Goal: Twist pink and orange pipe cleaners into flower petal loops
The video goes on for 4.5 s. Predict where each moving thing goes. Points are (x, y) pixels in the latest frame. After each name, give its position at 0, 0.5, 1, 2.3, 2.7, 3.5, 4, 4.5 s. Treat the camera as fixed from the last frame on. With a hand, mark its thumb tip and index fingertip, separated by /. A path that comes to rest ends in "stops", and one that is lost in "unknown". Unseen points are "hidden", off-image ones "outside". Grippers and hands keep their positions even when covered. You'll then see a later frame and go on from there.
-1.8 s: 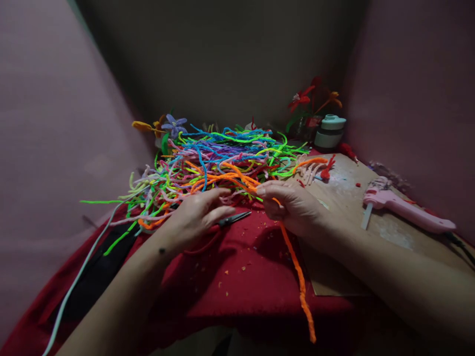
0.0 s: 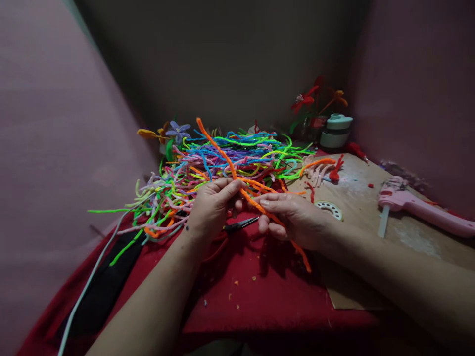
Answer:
scissors with red and yellow handles: (229, 228) (229, 228) (229, 228) (229, 228) (229, 228) (229, 228) (229, 228) (224, 237)
orange pipe cleaner: (249, 198) (250, 193) (247, 187) (192, 140) (208, 146) (190, 135) (198, 150) (162, 177)
left hand: (244, 181)/(246, 189) (259, 199)/(257, 206) (259, 199)/(259, 204) (252, 189)/(252, 197) (244, 183)/(245, 193) (262, 204)/(257, 212) (252, 208)/(250, 214) (209, 244)/(215, 242)
right hand: (259, 203)/(251, 207) (256, 205)/(262, 208) (261, 206)/(263, 206) (258, 212)/(257, 217) (257, 215)/(256, 215) (259, 208)/(264, 216) (260, 205)/(263, 210) (266, 201)/(268, 203)

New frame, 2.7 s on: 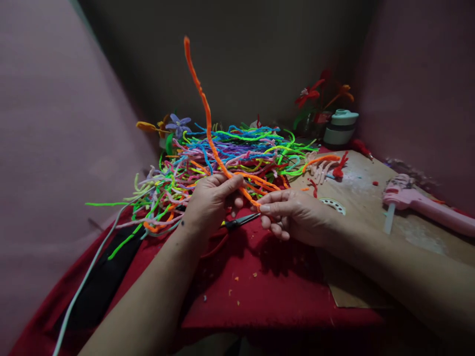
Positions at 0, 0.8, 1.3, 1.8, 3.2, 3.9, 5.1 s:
orange pipe cleaner: (210, 138) (191, 126) (199, 142) (161, 169) (171, 191) (158, 211) (177, 211)
left hand: (246, 177)/(247, 188) (265, 199)/(259, 207) (254, 203)/(252, 210) (209, 239)/(215, 237) (204, 240)/(220, 214) (203, 251)/(221, 220) (211, 243)/(225, 219)
right hand: (259, 211)/(258, 210) (262, 204)/(267, 212) (263, 201)/(266, 206) (269, 196)/(271, 199) (268, 202)/(271, 203) (268, 204)/(281, 207) (268, 203)/(282, 205)

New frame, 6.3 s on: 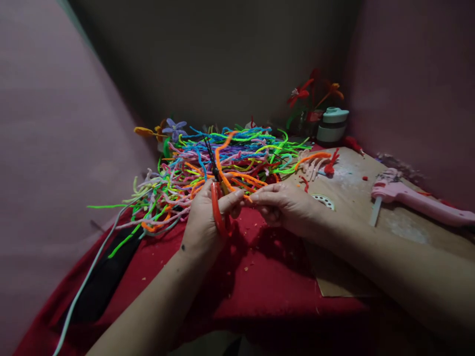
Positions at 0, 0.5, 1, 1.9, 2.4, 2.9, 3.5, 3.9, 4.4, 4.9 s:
scissors with red and yellow handles: (219, 186) (217, 188) (218, 213) (223, 215) (224, 220) (224, 218) (221, 225) (234, 221) stops
orange pipe cleaner: (220, 168) (216, 172) (225, 166) (224, 167) (222, 172) (226, 171) (227, 167) (218, 155) (212, 164) (189, 168)
left hand: (245, 190)/(238, 184) (238, 190)/(235, 192) (206, 230)/(215, 204) (207, 233)/(219, 208) (211, 236)/(221, 215) (211, 237)/(222, 217) (213, 233)/(221, 228) (251, 183)/(252, 188) (223, 157)/(221, 164) (184, 154)/(187, 157)
right hand: (251, 199)/(266, 210) (252, 198)/(251, 203) (258, 190)/(258, 195) (257, 195)/(253, 196) (256, 195)/(254, 197) (255, 197)/(256, 200) (258, 193)/(255, 192) (251, 192)/(254, 204) (249, 209)/(255, 216) (250, 215)/(254, 224)

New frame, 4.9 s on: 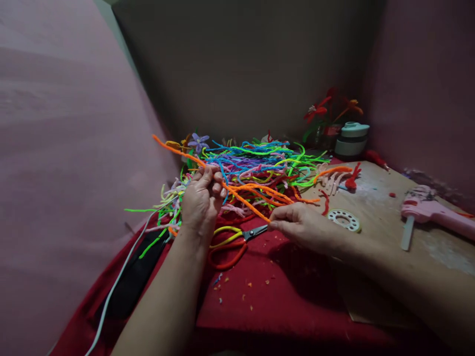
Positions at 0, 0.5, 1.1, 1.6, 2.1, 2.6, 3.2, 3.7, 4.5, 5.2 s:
orange pipe cleaner: (217, 179) (221, 180) (279, 188) (271, 189) (260, 189) (255, 188) (255, 190) (256, 192) (266, 197) (269, 197)
left hand: (213, 166)/(216, 169) (196, 168)/(196, 168) (261, 183)/(261, 183) (267, 188)/(267, 183) (272, 191)/(270, 199) (267, 187)/(267, 194) (273, 197)/(271, 208) (265, 190)/(255, 202) (277, 198)/(267, 209) (275, 196)/(268, 213)
right hand: (272, 226)/(276, 236) (288, 188)/(291, 197) (290, 179)/(288, 182) (273, 209)/(275, 220) (271, 208)/(274, 218) (271, 210)/(277, 211) (273, 211)/(274, 206) (268, 214)/(274, 224) (272, 212)/(274, 217) (274, 210)/(280, 216)

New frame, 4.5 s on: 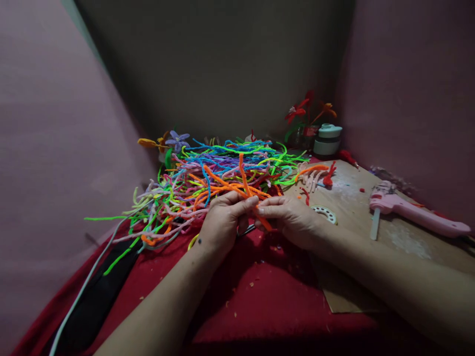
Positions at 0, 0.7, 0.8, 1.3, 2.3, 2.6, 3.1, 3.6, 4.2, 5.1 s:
orange pipe cleaner: (249, 198) (252, 197) (252, 196) (253, 196) (239, 230) (240, 215) (253, 200) (255, 195) (257, 209) (261, 224)
left hand: (259, 198)/(250, 210) (257, 196)/(251, 214) (256, 197)/(252, 211) (257, 202)/(260, 207) (254, 210)/(246, 220) (253, 211)/(255, 209) (256, 207)/(249, 219) (250, 206)/(254, 204) (248, 209)/(250, 218) (252, 205)/(252, 212)
right hand: (255, 212)/(257, 218) (257, 211)/(263, 216) (257, 209)/(261, 214) (260, 209)/(262, 212) (265, 212)/(260, 220) (261, 210)/(260, 213) (261, 216)/(259, 224) (255, 210)/(261, 223) (258, 208)/(254, 211) (249, 219)/(256, 231)

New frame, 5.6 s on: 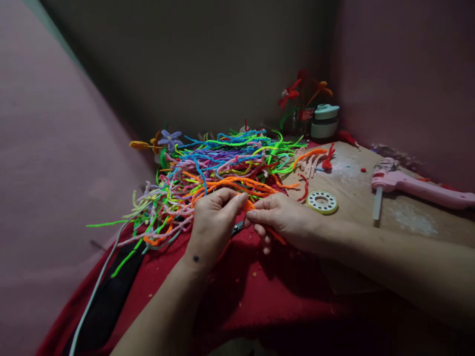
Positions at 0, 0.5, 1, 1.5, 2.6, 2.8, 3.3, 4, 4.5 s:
orange pipe cleaner: (253, 210) (251, 208) (249, 213) (241, 212) (257, 194) (258, 191) (262, 190) (264, 190) (258, 189)
left hand: (247, 197)/(247, 207) (247, 194)/(244, 206) (241, 190)/(238, 202) (239, 189)/(234, 201) (255, 195)/(251, 205) (261, 199)/(255, 207) (263, 202)/(261, 211) (249, 194)/(252, 186) (258, 199)/(259, 193)
right hand: (246, 217)/(248, 227) (247, 218)/(253, 228) (248, 228)/(249, 233) (243, 227)/(243, 230) (252, 194)/(256, 199) (253, 192)/(260, 198) (255, 186)/(261, 189) (263, 179)/(267, 179) (257, 188)/(261, 185)

